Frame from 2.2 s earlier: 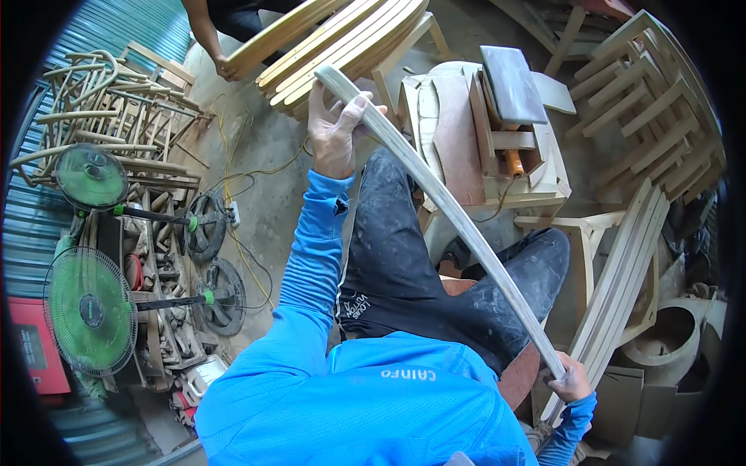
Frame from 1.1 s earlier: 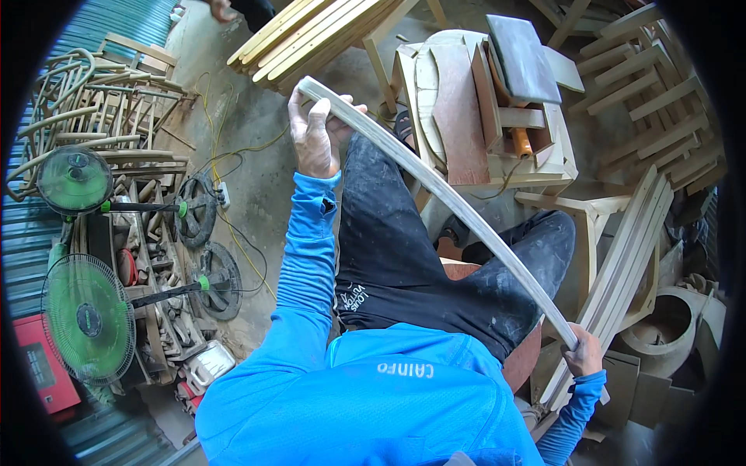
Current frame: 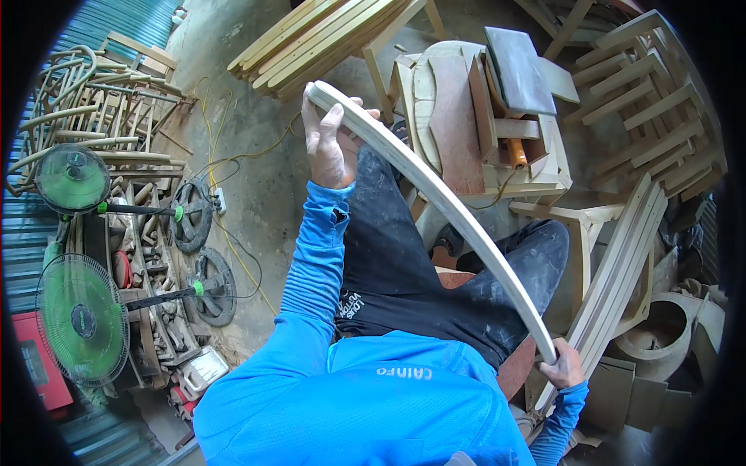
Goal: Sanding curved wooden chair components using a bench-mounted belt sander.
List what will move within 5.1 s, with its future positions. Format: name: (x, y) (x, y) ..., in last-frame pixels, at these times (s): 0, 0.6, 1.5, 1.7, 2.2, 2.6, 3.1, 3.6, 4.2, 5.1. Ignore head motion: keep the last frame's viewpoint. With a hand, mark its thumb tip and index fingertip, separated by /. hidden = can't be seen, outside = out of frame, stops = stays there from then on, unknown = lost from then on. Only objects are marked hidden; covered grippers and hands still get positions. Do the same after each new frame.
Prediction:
curved wooden slat: (452, 207) (580, 178) (558, 149) (563, 149) (561, 138) (540, 92) (563, 151) (559, 112) (545, 71) (591, 187)
left hand: (337, 108)/(316, 85) (558, 68)/(522, 32) (528, 49)/(508, 23) (544, 66)/(525, 35) (545, 68)/(527, 37) (498, 9)/outside (553, 80)/(535, 47) (532, 39)/(514, 19) (479, 7)/(479, 6) (592, 153)/(580, 108)
right hand: (540, 365)/(550, 350) (554, 321)/(585, 294) (552, 258)/(581, 220) (550, 283)/(584, 245) (553, 288)/(586, 247) (554, 161)/(570, 119) (543, 304)/(575, 269) (564, 240)/(591, 191) (552, 93)/(552, 55) (574, 363)/(605, 333)

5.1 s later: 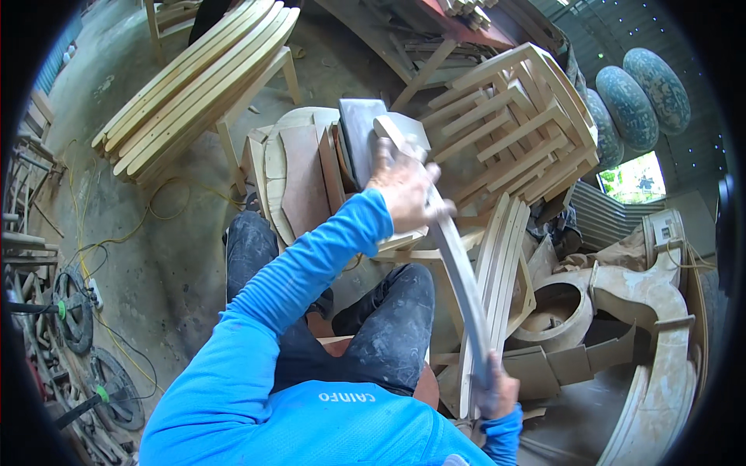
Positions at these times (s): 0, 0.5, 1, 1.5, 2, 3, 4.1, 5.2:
curved wooden slat: (449, 241) (569, 324) (450, 242) (421, 195) (377, 99) (433, 210) (473, 265) (465, 229)
left hand: (446, 214)/(433, 170) (552, 349)/(562, 318) (461, 216)/(425, 179) (408, 142)/(387, 109) (394, 227)/(391, 186) (426, 184)/(415, 149) (464, 282)/(481, 266) (491, 265)/(497, 258)
right hand: (477, 378)/(494, 350) (517, 364)/(577, 349) (455, 383)/(473, 367) (449, 314)/(462, 297) (396, 142)/(406, 127) (473, 340)/(483, 320) (550, 385)/(562, 372) (611, 368)/(607, 375)

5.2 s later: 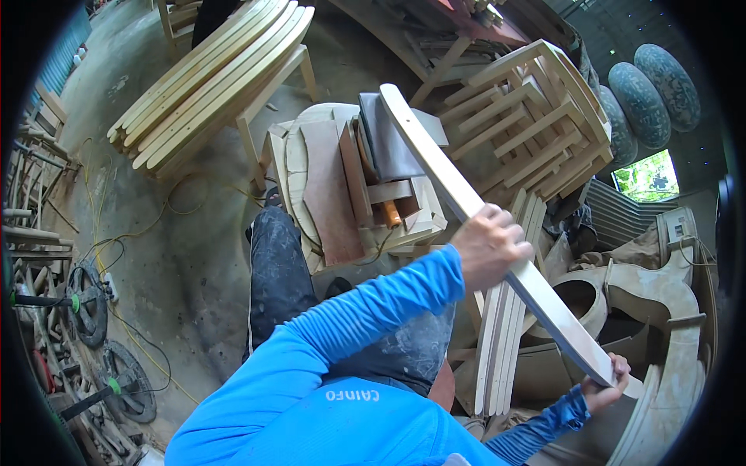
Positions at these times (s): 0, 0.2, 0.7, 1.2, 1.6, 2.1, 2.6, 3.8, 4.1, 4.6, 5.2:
curved wooden slat: (484, 224) (466, 203) (421, 109) (463, 226) (495, 247) (417, 125) (442, 199) (384, 101) (393, 141) (483, 261) (442, 161)
left hand: (509, 258)/(515, 251) (465, 208)/(476, 195) (428, 215)/(420, 155) (455, 237)/(486, 188) (491, 260)/(500, 232) (426, 206)/(420, 137) (437, 205)/(462, 152) (388, 178)/(390, 156) (406, 186)/(395, 171) (493, 269)/(491, 265) (420, 269)/(417, 256)
right hand: (624, 365)/(620, 372) (610, 328)/(606, 333) (458, 122)/(483, 125) (583, 373)/(600, 358) (618, 427)/(633, 411) (455, 157)/(461, 143) (489, 319)/(497, 316) (419, 143)/(408, 130) (432, 242)/(423, 230) (511, 389)/(519, 359) (460, 245)/(471, 215)

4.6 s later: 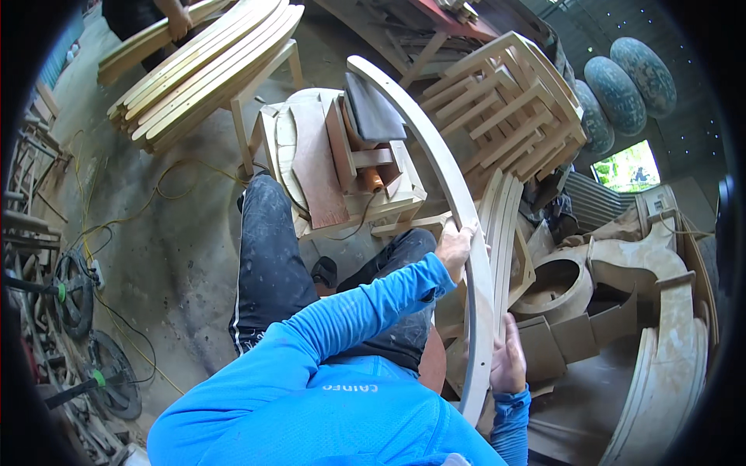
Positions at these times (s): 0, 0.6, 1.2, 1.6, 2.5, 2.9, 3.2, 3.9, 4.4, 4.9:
curved wooden slat: (464, 216) (423, 129) (416, 139) (462, 233) (521, 199) (528, 156) (534, 167) (416, 189) (402, 150) (485, 222)
left hand: (474, 221)/(472, 220) (405, 223)/(401, 215) (386, 197)/(389, 187) (466, 200)/(462, 181) (504, 206)/(495, 169) (492, 147)/(485, 119) (487, 149)/(484, 129) (419, 155)/(406, 125) (396, 95)/(379, 74) (476, 234)/(469, 200)
right hand: (505, 340)/(510, 313) (441, 201)/(450, 175) (440, 222)/(449, 191) (474, 395)/(485, 370) (610, 362)/(602, 356) (624, 366)/(646, 331) (700, 321)/(706, 299) (500, 310)/(501, 296) (458, 250)/(468, 226) (619, 342)/(622, 324)

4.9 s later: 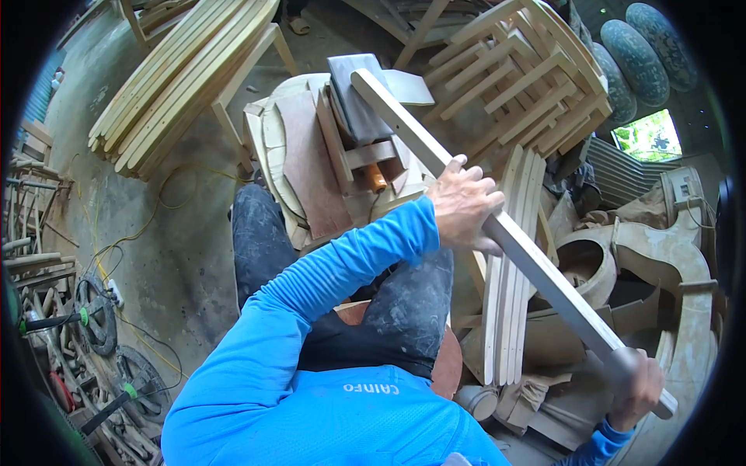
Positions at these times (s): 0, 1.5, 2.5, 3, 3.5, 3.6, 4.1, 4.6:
curved wooden slat: (504, 231) (546, 267) (540, 270) (528, 251) stops
left hand: (493, 247)/(485, 206) (492, 210)/(506, 196) (394, 277)/(407, 256) (384, 275)/(398, 257) (384, 268)/(395, 252) (383, 268)/(394, 253) (389, 269)/(399, 256) (383, 269)/(391, 258)
right hand: (632, 368)/(638, 352) (572, 434)/(594, 412) (493, 326)/(508, 321) (488, 274)/(511, 270) (485, 279)/(506, 268) (502, 277)/(522, 274) (510, 275)/(525, 281) (461, 311)/(470, 304)

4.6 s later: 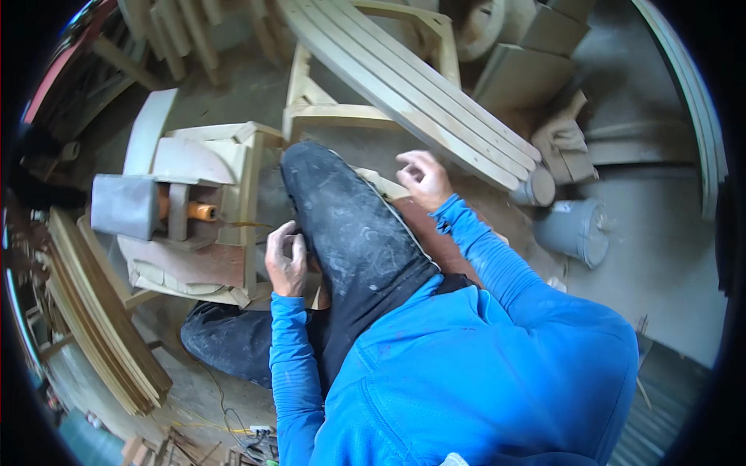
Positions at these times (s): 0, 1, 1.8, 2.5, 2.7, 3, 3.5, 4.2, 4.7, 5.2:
curved wooden slat: (390, 103) (390, 103) (390, 103) (352, 104) (297, 140) (222, 208) (221, 185) (296, 237) (195, 248) (124, 226)
left hand: (298, 238)/(290, 224) (296, 241)/(289, 228) (299, 242)/(292, 230) (302, 226)/(295, 213) (313, 174)/(296, 161) (291, 117)/(283, 122) (197, 155)/(210, 133) (365, 164)/(336, 99) (288, 147)/(241, 133) (103, 181)/(123, 155)
right hand: (403, 170)/(403, 155) (457, 163)/(461, 133) (462, 159)/(459, 132) (444, 171)/(444, 147) (452, 196)/(450, 170) (481, 178)/(484, 149) (606, 100)/(570, 66) unknown

